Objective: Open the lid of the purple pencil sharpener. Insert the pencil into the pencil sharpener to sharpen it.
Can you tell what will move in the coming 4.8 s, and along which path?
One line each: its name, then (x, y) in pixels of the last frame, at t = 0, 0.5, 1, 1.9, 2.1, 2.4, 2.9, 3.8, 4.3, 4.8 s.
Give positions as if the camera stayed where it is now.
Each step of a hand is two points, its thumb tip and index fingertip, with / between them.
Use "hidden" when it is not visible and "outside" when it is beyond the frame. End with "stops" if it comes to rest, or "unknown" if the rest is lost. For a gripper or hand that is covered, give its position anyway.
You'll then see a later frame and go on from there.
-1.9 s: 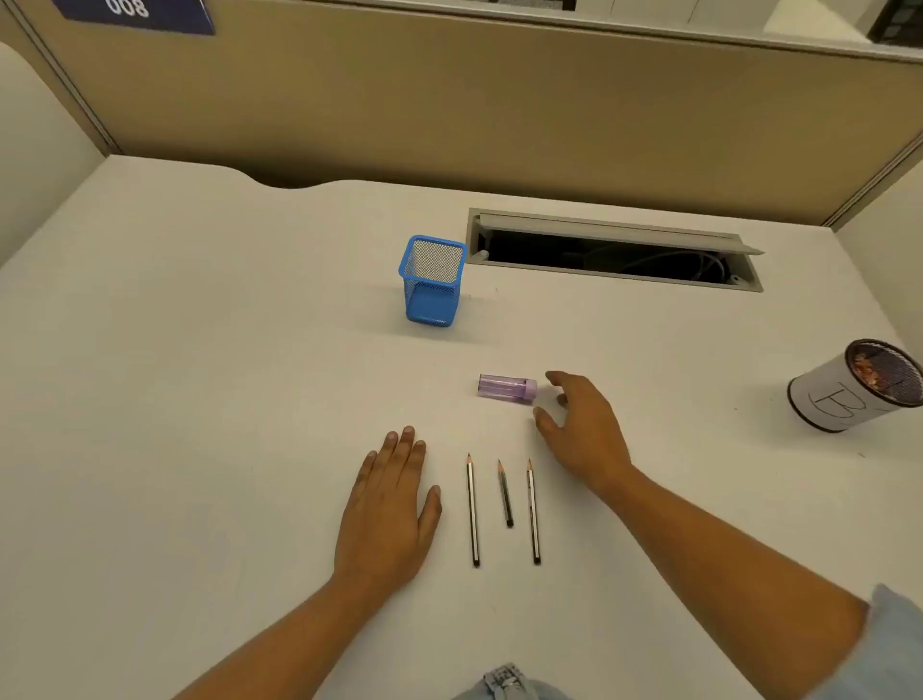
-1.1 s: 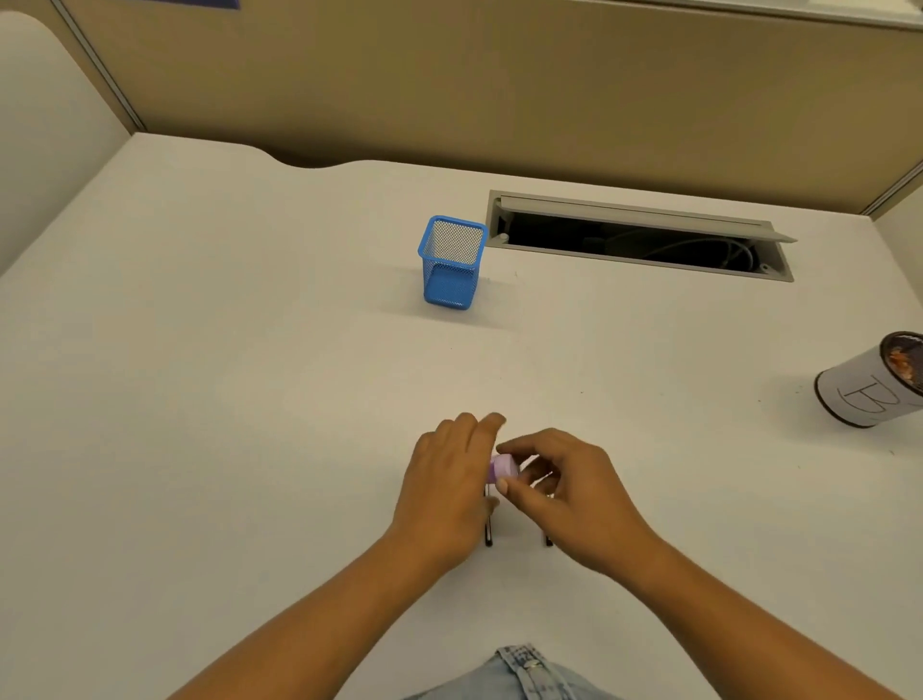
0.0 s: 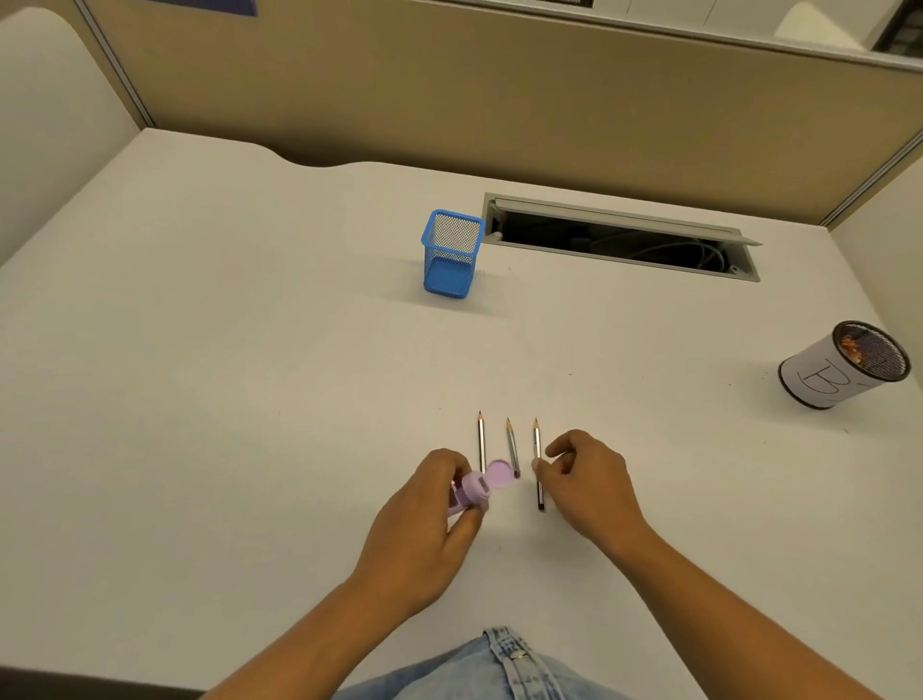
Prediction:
purple pencil sharpener: (473, 489) (459, 485) (463, 457) (501, 465) (514, 468) (515, 505) (519, 517) (523, 539) (521, 519) (517, 520)
long striped pencil: (538, 465) (555, 427) (564, 437) (582, 456) (600, 463) (558, 493) (591, 505) hidden hidden hidden
left hand: (488, 502)/(472, 488) (473, 495)/(474, 471) (482, 472)/(489, 426) (551, 515)/(537, 449) (554, 497)/(538, 475) (540, 527)/(529, 496) (573, 539)/(556, 509) (566, 555)/(551, 527) (556, 542)/(552, 519) (556, 544)/(553, 519)
right hand: (537, 458)/(548, 460) (563, 450)/(558, 442) (601, 445)/(572, 430) (592, 447)/(584, 426) (589, 446)/(599, 435) (566, 473)/(585, 520) (589, 512)/(615, 521) (549, 530)/(604, 547) (556, 500)/(615, 523) (563, 510)/(617, 542)

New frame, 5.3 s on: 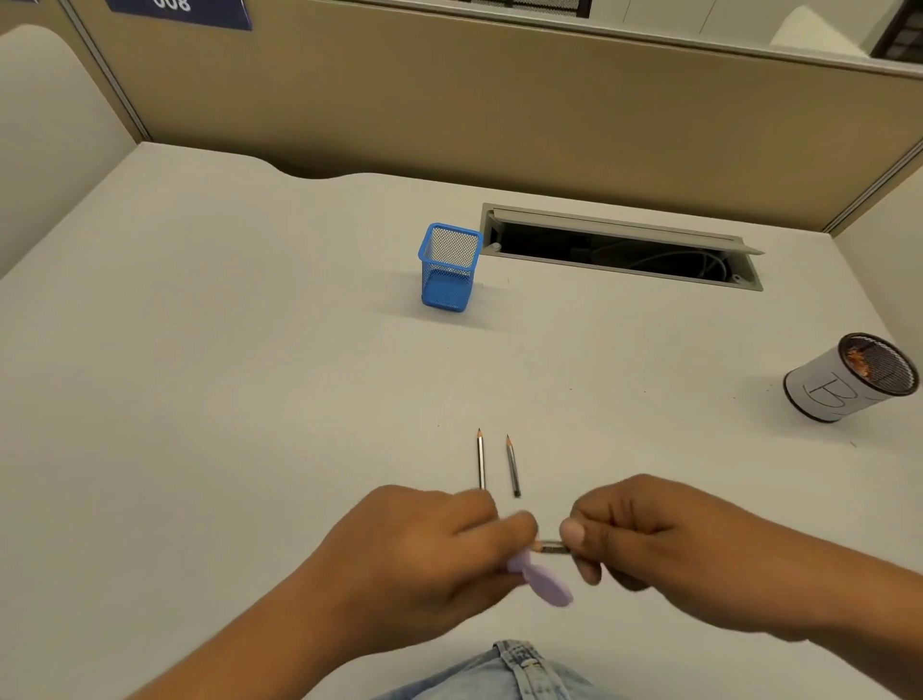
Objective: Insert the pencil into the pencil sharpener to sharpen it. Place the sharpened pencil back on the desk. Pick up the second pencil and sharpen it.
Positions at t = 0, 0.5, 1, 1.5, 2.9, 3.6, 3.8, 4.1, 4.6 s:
purple pencil sharpener: (537, 574) (466, 473) (473, 476) (476, 473) (456, 484) (480, 539) (533, 589) (489, 553) (529, 584)
long striped pencil: (552, 547) (569, 417) (560, 415) (559, 411) (557, 434) stops
short striped pencil: (512, 466) (512, 466) (512, 466) (512, 466) (550, 483) (556, 522) (557, 534) (560, 551) (562, 535)
left hand: (526, 561)/(526, 542) (500, 481)/(489, 462) (507, 487)/(491, 457) (506, 481)/(494, 452) (479, 497)/(488, 458) (531, 563)/(521, 523) (535, 585)/(526, 555) (539, 564)/(535, 540) (549, 592)/(542, 562)
right hand: (553, 518)/(592, 582) (577, 433)/(577, 445) (564, 428)/(564, 431) (564, 417)/(577, 417) (582, 497)/(563, 479) (543, 518)/(551, 521) (533, 554)/(571, 607) (546, 565)/(524, 561) (527, 571)/(575, 617)

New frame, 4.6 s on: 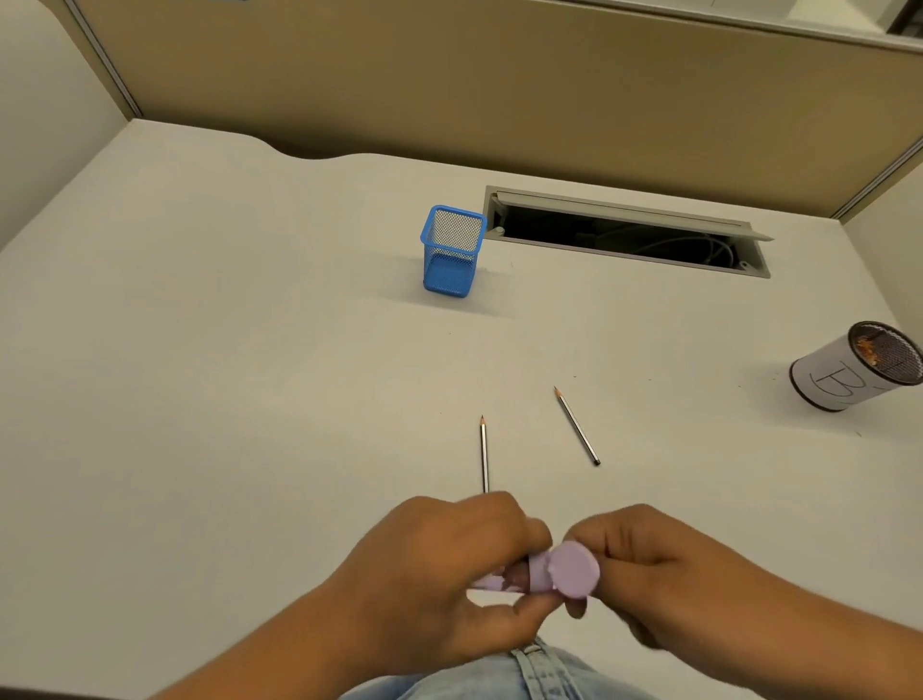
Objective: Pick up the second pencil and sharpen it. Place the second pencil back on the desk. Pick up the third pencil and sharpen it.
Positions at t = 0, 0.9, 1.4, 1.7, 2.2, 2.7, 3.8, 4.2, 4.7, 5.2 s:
purple pencil sharpener: (537, 574) (471, 512) (448, 477) (447, 483) (444, 485) (448, 484) (435, 493) (469, 511) (491, 550) (494, 547)
short striped pencil: (569, 525) (570, 501) (547, 442) (543, 428) (540, 431) (538, 428) (537, 440) stops
long striped pencil: (485, 456) (485, 456) (485, 456) (485, 456) (485, 456) (485, 456) (560, 474) (592, 509) (572, 553) (595, 550)
left hand: (557, 583)/(550, 552) (493, 511)/(484, 483) (488, 470)/(483, 450) (480, 476)/(478, 456) (478, 477)/(472, 461) (482, 476)/(475, 454) (480, 507)/(467, 468) (517, 531)/(504, 486) (546, 580)/(540, 544) (556, 576)/(549, 553)
right hand: (535, 562)/(584, 609) (568, 488)/(583, 547) (545, 454)/(547, 451) (553, 438)/(548, 441) (538, 441)/(544, 441) (532, 427)/(544, 441) (589, 472)/(585, 478) (618, 509)/(599, 494) (600, 521)/(598, 509) (584, 576)/(587, 551)

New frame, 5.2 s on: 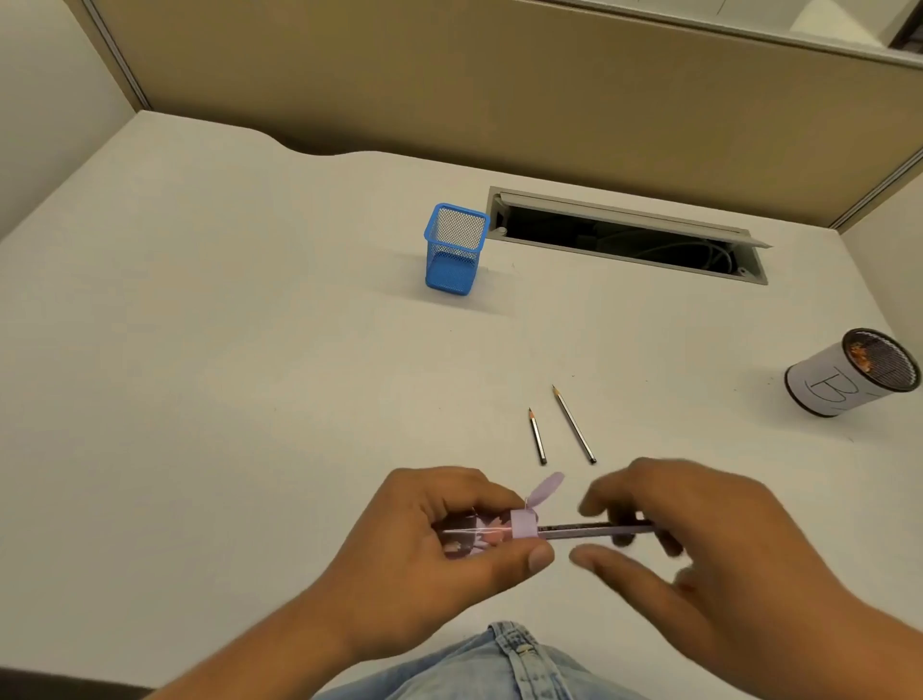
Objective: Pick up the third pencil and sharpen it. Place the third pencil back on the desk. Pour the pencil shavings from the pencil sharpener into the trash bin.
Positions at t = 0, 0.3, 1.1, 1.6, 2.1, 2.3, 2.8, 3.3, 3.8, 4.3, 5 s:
purple pencil sharpener: (492, 531) (503, 543) (437, 474) (423, 474) (439, 459) (441, 457) (464, 467) (485, 490) (513, 486) (557, 492) (733, 469)
long striped pencil: (591, 531) (567, 541) (523, 443) (509, 437) (505, 441) (509, 440) stops
left hand: (551, 559)/(545, 538) (559, 564)/(548, 537) (479, 479)/(472, 455) (460, 475)/(461, 457) (472, 459)/(469, 443) (478, 461)/(474, 446) (499, 465)/(499, 454) (519, 505)/(508, 497) (514, 470)/(529, 489) (548, 438)/(567, 483) (758, 501)/(764, 456)
right hand: (579, 561)/(583, 538) (563, 548)/(604, 570) (531, 462)/(533, 461) (509, 429)/(504, 431) (502, 424)/(509, 413) (497, 408)/(512, 409) (516, 401)/(486, 408) (521, 453)/(514, 461) (522, 485)/(518, 462) (582, 492)/(562, 461) (758, 405)/(751, 443)

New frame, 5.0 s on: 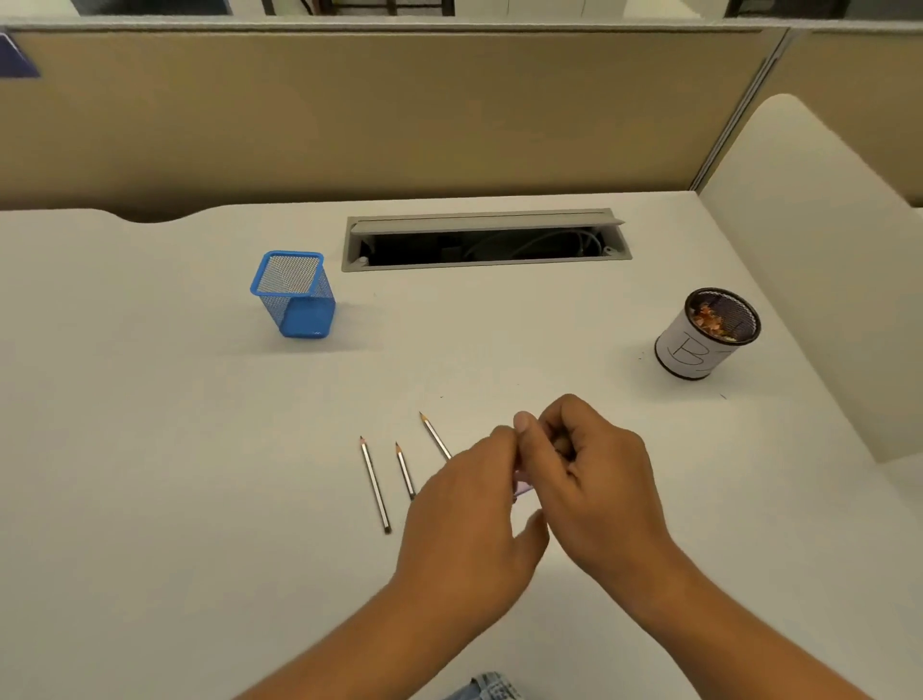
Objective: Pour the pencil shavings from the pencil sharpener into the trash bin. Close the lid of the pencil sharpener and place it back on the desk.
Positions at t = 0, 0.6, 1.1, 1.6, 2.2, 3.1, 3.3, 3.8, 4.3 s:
purple pencil sharpener: (522, 486) (638, 375) (701, 315) (694, 291) (709, 290) (710, 295) (696, 284) (533, 346) (386, 456)
left hand: (560, 511)/(553, 464) (664, 354)/(671, 368) (701, 326)/(710, 324) (701, 304)/(707, 279) (706, 305)/(707, 275) (698, 304)/(705, 281) (692, 294)/(697, 268) (532, 366)/(533, 329) (382, 477)/(374, 440)
right hand: (524, 417)/(538, 454) (683, 306)/(701, 339) (732, 272)/(721, 303) (723, 278)/(723, 279) (729, 300)/(726, 283) (746, 293)/(746, 283) (753, 293)/(764, 275) (616, 350)/(623, 323) (428, 466)/(423, 431)

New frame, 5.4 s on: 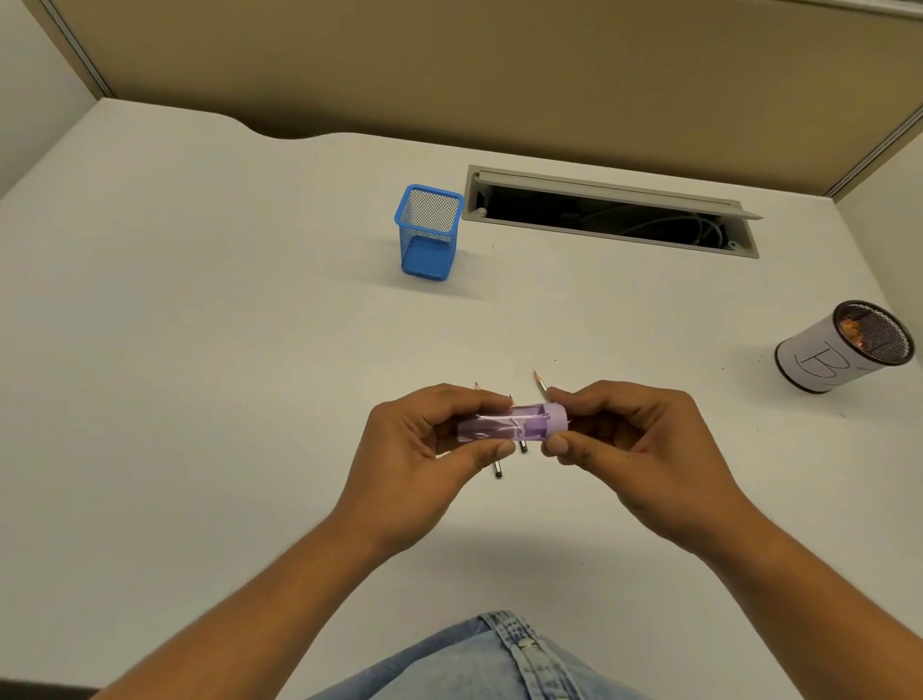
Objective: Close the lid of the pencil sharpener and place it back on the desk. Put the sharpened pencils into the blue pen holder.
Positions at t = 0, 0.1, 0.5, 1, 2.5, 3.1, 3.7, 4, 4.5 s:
purple pencil sharpener: (512, 424) (512, 426) (514, 470) (508, 497) stops
long striped pencil: (541, 385) (541, 385) (541, 385) (541, 385) (541, 385) (563, 377) (566, 303) (509, 201) (435, 156)
long striped pencil: (495, 465) (495, 465) (495, 465) (495, 465) (495, 465) (488, 434) (459, 391) (430, 276) (415, 193)
left hand: (506, 444)/(511, 401) (507, 448)/(511, 404) (511, 482)/(509, 449) (501, 502)/(495, 479) (519, 498)/(489, 455) (487, 390)/(458, 401) (467, 346)/(451, 357) (425, 237)/(424, 234) (403, 191)/(403, 188)
right hand: (555, 448)/(545, 410) (552, 449)/(546, 412) (535, 487)/(537, 457) (529, 510)/(530, 483) (543, 483)/(549, 466) (542, 391)/(547, 383) (551, 336)/(546, 322) (531, 238)/(532, 227) (474, 181)/(471, 176)

